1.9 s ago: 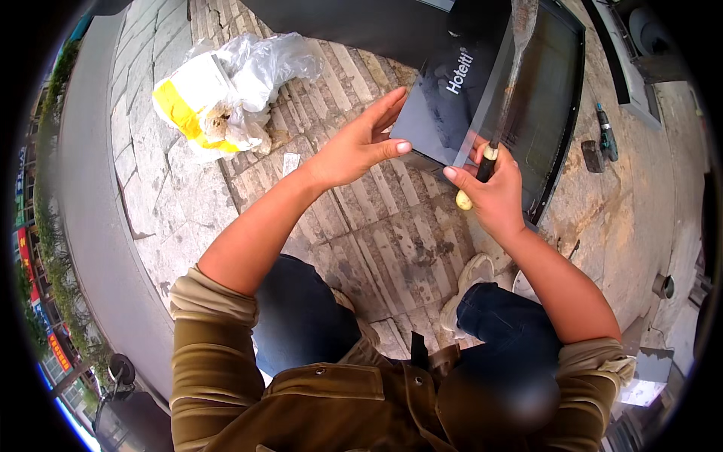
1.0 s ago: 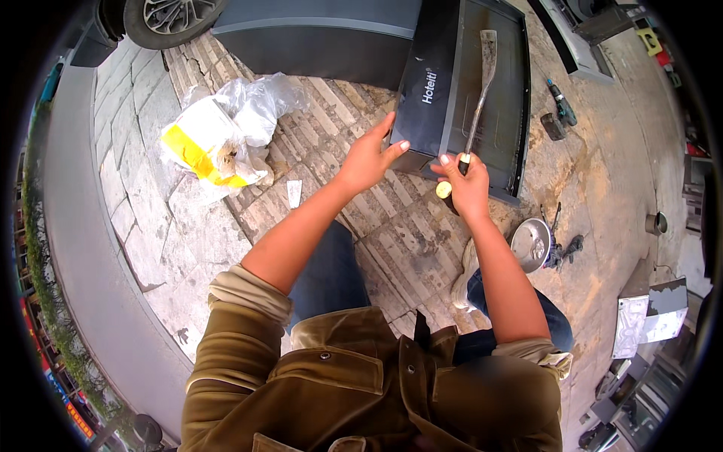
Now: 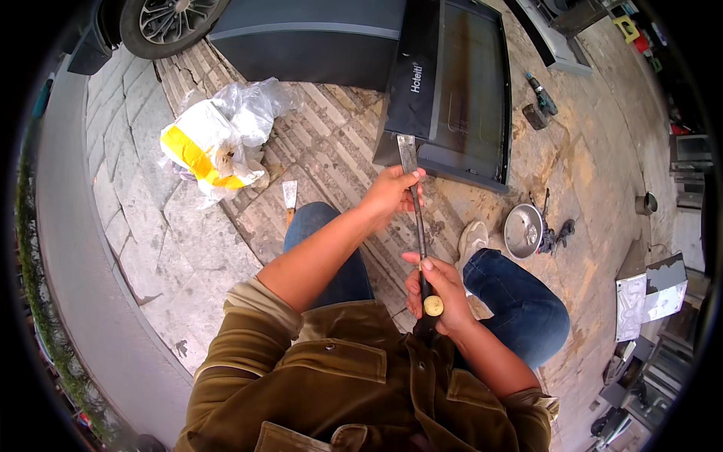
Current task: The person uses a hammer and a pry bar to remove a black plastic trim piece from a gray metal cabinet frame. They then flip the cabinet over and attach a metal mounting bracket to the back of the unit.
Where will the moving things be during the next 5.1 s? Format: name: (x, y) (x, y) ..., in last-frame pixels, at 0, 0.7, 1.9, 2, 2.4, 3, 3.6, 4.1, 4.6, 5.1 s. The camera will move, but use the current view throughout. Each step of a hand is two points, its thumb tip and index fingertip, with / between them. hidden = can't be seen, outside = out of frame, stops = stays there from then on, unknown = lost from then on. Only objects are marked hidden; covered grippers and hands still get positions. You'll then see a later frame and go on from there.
long metal pry bar with black and yellow handle: (420, 226) (378, 212) (397, 194) (399, 190) (409, 172) (419, 150) (393, 208) (404, 183) (420, 150) (379, 219)
glossy black Hoteiti trim panel: (420, 59) (420, 59) (435, 41) (435, 40) (433, 40) stops
left hand: (417, 172)/(423, 175) (368, 307)/(349, 259) (419, 279)/(393, 243) (423, 274)/(395, 238) (446, 247)/(413, 214) (463, 205)/(425, 176) (407, 295)/(386, 256) (432, 263)/(407, 224) (455, 201)/(419, 176) (383, 303)/(368, 271)
right hand: (424, 261)/(404, 257) (379, 230)/(382, 242) (415, 140)/(415, 145) stops

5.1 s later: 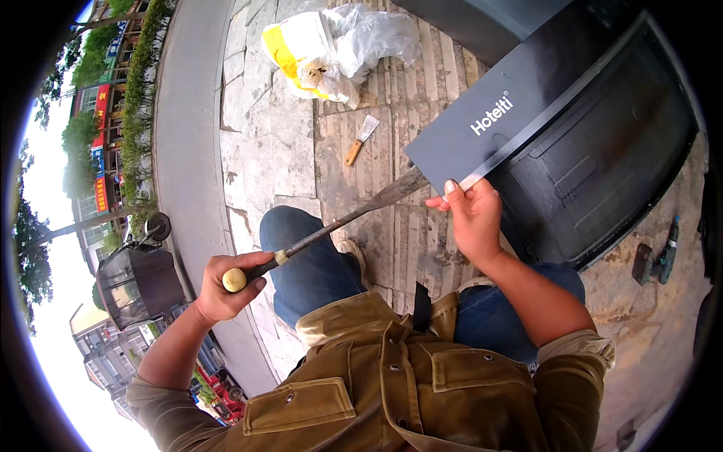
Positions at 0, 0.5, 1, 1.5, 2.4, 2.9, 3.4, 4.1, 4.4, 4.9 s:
left hand: (258, 284)/(268, 260) (253, 292)/(264, 264) (241, 295)/(256, 265) (234, 293)/(250, 260) (227, 296)/(243, 263) (237, 290)/(251, 263) (247, 284)/(258, 259) (249, 295)/(259, 268) (243, 296)/(254, 268) (237, 295)/(251, 265)

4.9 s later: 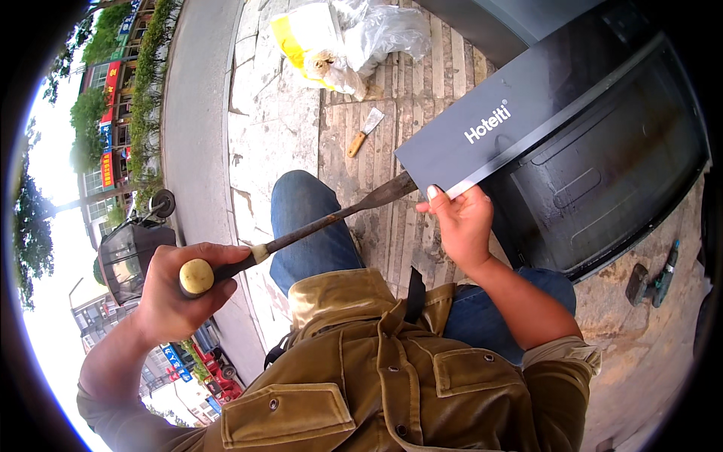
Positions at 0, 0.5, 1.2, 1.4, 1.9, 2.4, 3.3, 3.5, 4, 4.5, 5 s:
long metal pry bar with black and yellow handle: (311, 228) (315, 234) (297, 231) (286, 226) (292, 221) (308, 216) (342, 218) (342, 224) (325, 227) (320, 227) (310, 232)
glossy black Hoteiti trim panel: (530, 90) (530, 89) (528, 86) (534, 89) (517, 93) (513, 92) (528, 94) stops
left hand: (226, 287)/(240, 261) (240, 293)/(251, 268) (214, 286)/(233, 250) (219, 268)/(233, 241) (234, 255)/(241, 239) (255, 252)/(260, 236) (284, 263)/(289, 244) (286, 271)/(289, 254) (262, 281)/(271, 259) (253, 283)/(264, 259) (246, 284)/(258, 259)
right hand: (432, 190)/(434, 188) (433, 188)/(433, 187) (428, 188)/(431, 189) (437, 184)/(440, 189) (450, 179)/(458, 196) (448, 175)/(457, 195) (442, 180)/(454, 199) (443, 180)/(456, 198) (441, 178)/(453, 199) stops

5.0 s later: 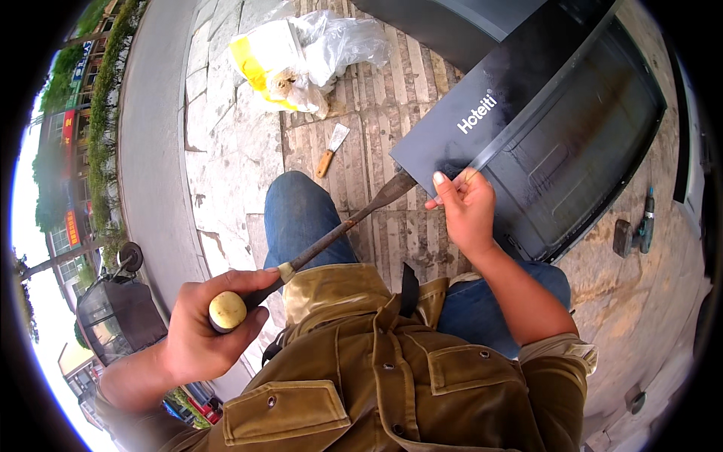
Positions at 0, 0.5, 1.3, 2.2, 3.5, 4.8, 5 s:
long metal pry bar with black and yellow handle: (325, 241) (299, 223) (333, 204) (343, 204) (349, 208) (320, 202) (317, 223)
glossy black Hoteiti trim panel: (509, 79) (489, 81) (487, 69) (498, 86) (497, 94) (500, 85) (500, 85)
left hand: (260, 314)/(271, 280) (257, 262)/(267, 241) (305, 227)/(311, 213) (312, 221)/(320, 209) (313, 225)/(320, 214) (278, 236)/(282, 219) (267, 254)/(270, 237)
right hand: (437, 174)/(451, 193) (461, 167)/(467, 188) (516, 164)/(496, 160) (520, 165)/(497, 164) (519, 162)/(488, 166) (452, 195)/(446, 205) (399, 209)/(391, 209)

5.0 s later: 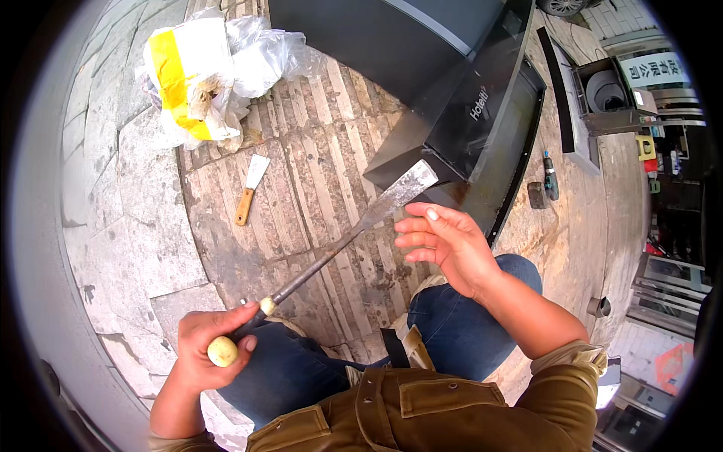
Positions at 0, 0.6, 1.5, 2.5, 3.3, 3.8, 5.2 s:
long metal pry bar with black and yellow handle: (319, 263) (362, 269) (466, 243) (419, 267) (504, 200) (544, 173) (408, 214)
left hand: (249, 340)/(254, 310) (317, 380)/(318, 344) (493, 404)/(479, 351) (442, 422)/(434, 377) (619, 332)/(590, 273) (637, 282)/(605, 220) (416, 229)/(390, 216)
right hand: (427, 210)/(408, 216) (420, 193)/(414, 214) (434, 182)/(431, 183) (439, 186)/(437, 188) (436, 191)/(432, 189) (446, 178)/(442, 182) (395, 245)/(374, 238)

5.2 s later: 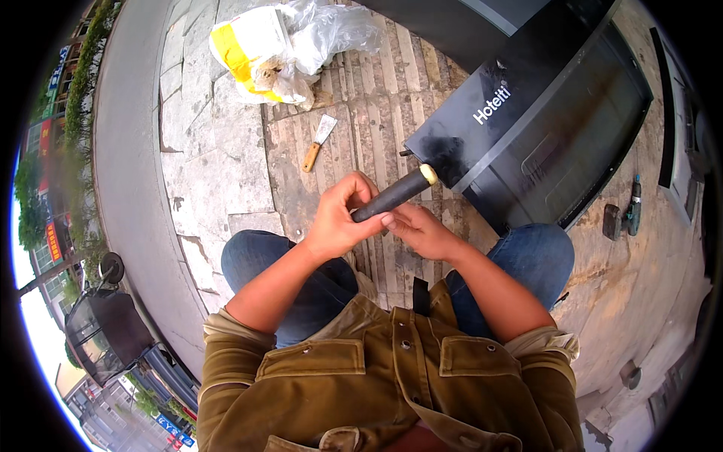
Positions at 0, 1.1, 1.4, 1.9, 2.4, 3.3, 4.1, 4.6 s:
long metal pry bar with black and yellow handle: (378, 209) (386, 208) (398, 204) (446, 197) (348, 139) (385, 108) stops
glossy black Hoteiti trim panel: (519, 77) (514, 82) (515, 76) (512, 70) (515, 61) (514, 64) (507, 65) (507, 64)
left hand: (391, 222)/(371, 205) (389, 221)/(394, 181) (407, 225)/(423, 186) (441, 219)/(463, 192) (362, 148)/(348, 116) (428, 143)/(435, 99) (418, 155)/(426, 105) (363, 115)/(369, 103)
right hand: (386, 228)/(376, 216) (416, 183)/(487, 152) (417, 178)/(483, 148) (430, 162)/(482, 133) (433, 178)/(490, 139) (442, 160)/(474, 142) (432, 171)/(467, 159) (453, 171)/(480, 159)

